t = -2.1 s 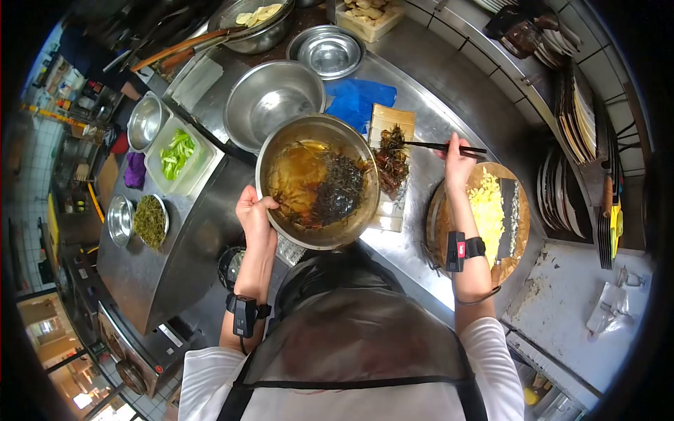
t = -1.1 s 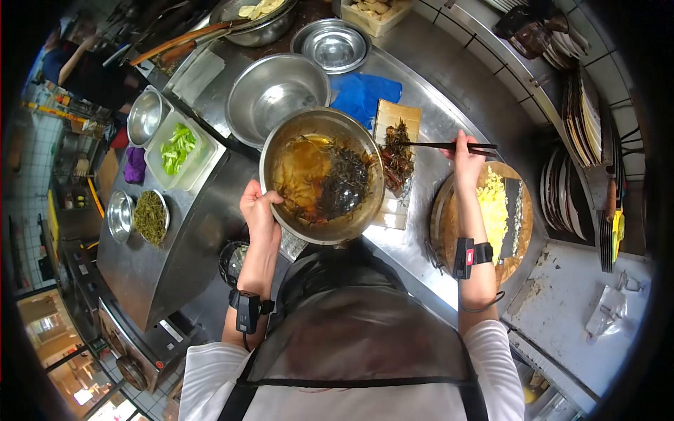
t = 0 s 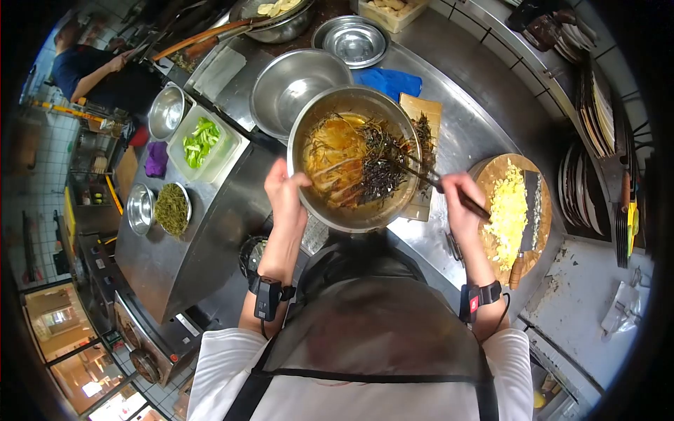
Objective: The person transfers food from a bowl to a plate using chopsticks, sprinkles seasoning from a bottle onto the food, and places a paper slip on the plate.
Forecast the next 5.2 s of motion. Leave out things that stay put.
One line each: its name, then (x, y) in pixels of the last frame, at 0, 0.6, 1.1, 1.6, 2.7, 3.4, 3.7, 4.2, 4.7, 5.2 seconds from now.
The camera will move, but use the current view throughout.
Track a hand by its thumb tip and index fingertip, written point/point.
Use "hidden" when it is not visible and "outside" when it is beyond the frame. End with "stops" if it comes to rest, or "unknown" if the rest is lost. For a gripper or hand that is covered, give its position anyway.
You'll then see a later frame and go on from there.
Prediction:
steel mixing bowl with sauce and dark greens: (354, 159) (366, 168) (364, 168) (345, 173) (348, 168) (344, 169) (344, 170) (343, 172) (353, 168) (368, 168)
pair of dark chopsticks: (440, 186) (439, 184) (461, 182) (468, 201) (462, 192) (460, 180) (457, 176) (458, 174) (427, 192) (440, 182)
left hand: (308, 180)/(298, 170) (315, 188)/(298, 188) (310, 185)/(294, 184) (302, 190)/(285, 191) (306, 183)/(293, 182) (300, 187)/(284, 186) (301, 187)/(285, 188) (299, 189)/(283, 189) (307, 186)/(292, 184) (318, 181)/(308, 175)
right hand: (443, 182)/(444, 183) (462, 173)/(450, 180) (492, 173)/(476, 177) (491, 195)/(479, 200) (476, 183)/(467, 196) (469, 167)/(464, 182) (460, 164)/(459, 177) (464, 162)/(463, 179) (425, 182)/(423, 182) (458, 171)/(448, 178)

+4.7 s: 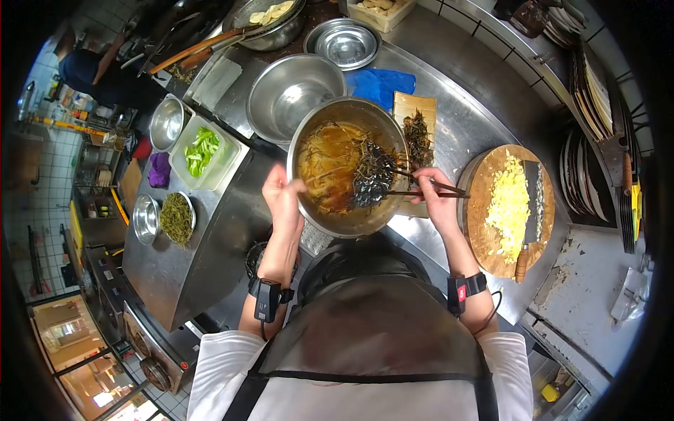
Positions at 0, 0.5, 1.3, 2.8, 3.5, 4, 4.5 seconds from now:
steel mixing bowl with sauce and dark greens: (348, 167) (362, 166) (344, 166) (362, 161) (353, 165) (338, 167) (334, 171)
pair of dark chopsticks: (423, 187) (437, 177) (480, 156) (451, 178) (451, 178) (466, 181) (441, 193)
left hand: (303, 187)/(288, 187) (314, 183)/(304, 177) (299, 185)/(289, 183) (313, 178)/(302, 173) (305, 185)/(293, 178) (293, 187)/(279, 187) (289, 191)/(273, 192)
right hand: (421, 178)/(419, 177) (455, 164)/(445, 172) (504, 153)/(492, 159) (472, 167)/(461, 176) (469, 164)/(457, 174) (483, 172)/(473, 182) (439, 188)/(444, 194)

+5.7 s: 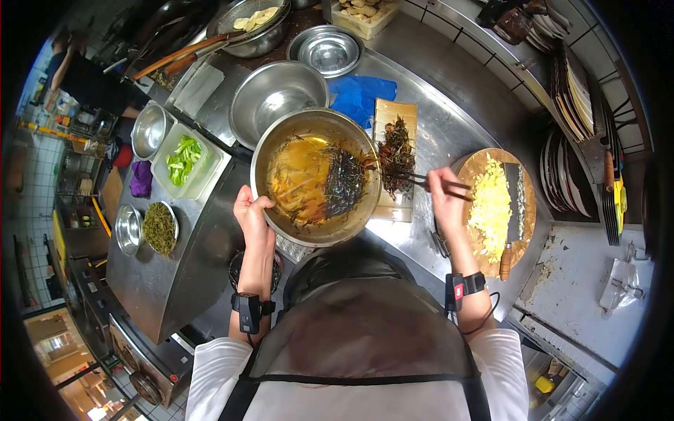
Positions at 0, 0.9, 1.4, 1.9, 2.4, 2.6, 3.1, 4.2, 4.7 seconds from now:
steel mixing bowl with sauce and dark greens: (316, 177) (337, 155) (403, 134) (475, 148) (504, 159) (521, 163) hidden hidden hidden
pair of dark chopsticks: (428, 181) (368, 211) (423, 196) (464, 178) (494, 187) (506, 203) hidden hidden hidden
left hand: (271, 201)/(256, 202) (282, 172)/(280, 152) (349, 148)/(343, 127) (438, 169)/(413, 138) (478, 195)/(471, 181) (492, 211)/(485, 199) (505, 186)/(505, 185) (362, 187)/(363, 182) (332, 131)/(335, 128)
right hand: (429, 174)/(430, 180) (354, 227)/(359, 201) (428, 232)/(463, 182) (497, 252)/(515, 236) (475, 222)/(500, 219) (496, 233)/(518, 229) unknown

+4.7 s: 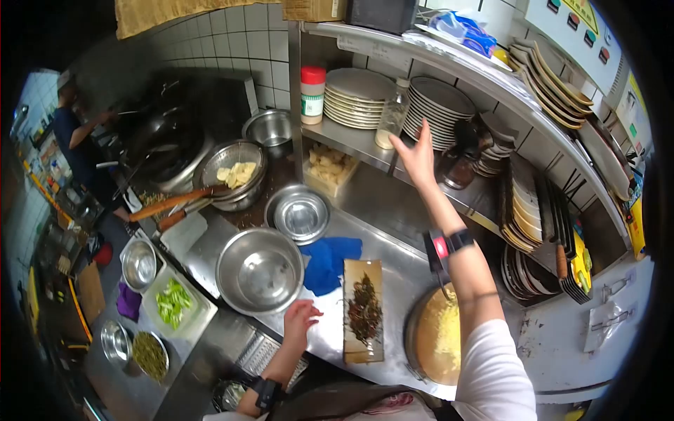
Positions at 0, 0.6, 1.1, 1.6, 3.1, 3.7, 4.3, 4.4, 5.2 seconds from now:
clear plastic seasoning bottle with white cap: (393, 116) (389, 138) (569, 259) (584, 366) outside (540, 374) (523, 359) (477, 348) (462, 353)
left hand: (309, 305)/(311, 302) (296, 296)/(299, 294) (337, 325)/(340, 321) (346, 354)/(349, 350) (359, 369)/(361, 362) (351, 367)/(353, 362) (355, 364)/(358, 359) (355, 362)/(358, 358) (337, 359)/(340, 355)
right hand: (390, 139)/(426, 120) (386, 135)/(391, 129) (543, 323)/(563, 198) outside/(595, 316) outside (529, 405)/(555, 340) (499, 381)/(532, 338) (463, 371)/(480, 332) (459, 373)/(465, 328)

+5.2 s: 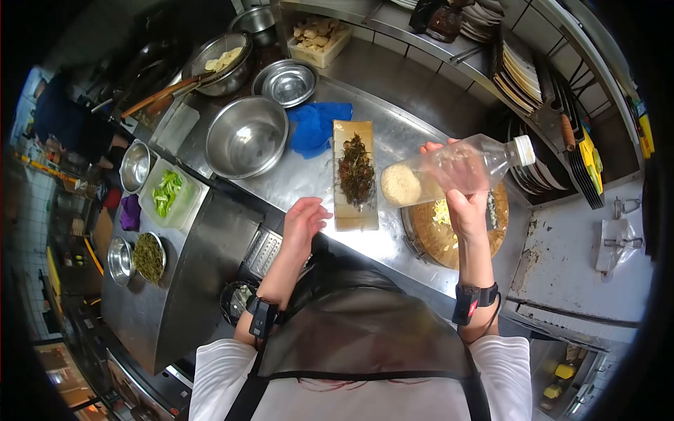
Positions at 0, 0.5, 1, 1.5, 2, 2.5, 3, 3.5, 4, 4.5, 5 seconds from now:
clear plastic seasoning bottle with white cap: (453, 172) (425, 160) (409, 166) (389, 196) (389, 201) (388, 194) (387, 175) (381, 175) (383, 211) (378, 180) (373, 200)
left hand: (315, 204)/(320, 201) (304, 207)/(309, 204) (308, 205)/(313, 201) (304, 203)/(308, 200) (300, 200)/(305, 198) (308, 186)/(313, 184) (305, 180)/(310, 179) (302, 185)/(306, 183) (304, 182)/(309, 181) (307, 177)/(311, 176) (301, 174)/(306, 173)
right hand: (450, 191)/(452, 140) (418, 185)/(428, 145) (404, 190)/(413, 143) (384, 204)/(394, 173) (385, 198)/(390, 181) (385, 196)/(390, 172) (384, 179)/(393, 155) (374, 178)/(388, 156) (377, 220)/(392, 191) (368, 185)/(387, 163) (368, 203)/(386, 177)

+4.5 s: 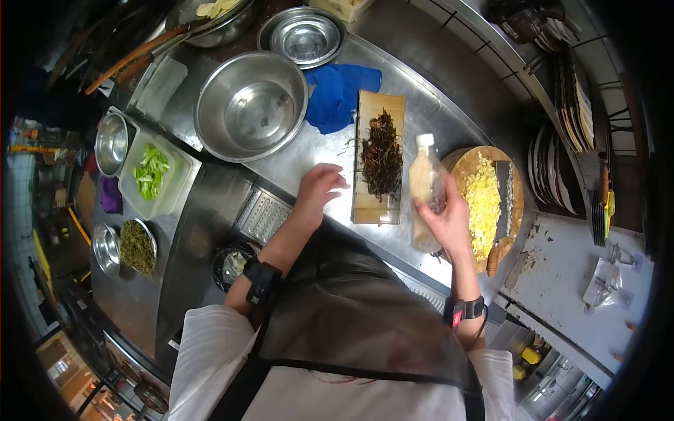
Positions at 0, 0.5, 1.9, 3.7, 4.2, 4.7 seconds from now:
clear plastic seasoning bottle with white cap: (425, 196) (414, 215) (421, 214) (417, 213) (412, 208) (413, 219)
right hand: (416, 203)/(437, 174) (409, 219)/(431, 188) (415, 221)/(434, 194) (407, 222)/(430, 199) (406, 213)/(431, 189) (406, 227)/(427, 201)

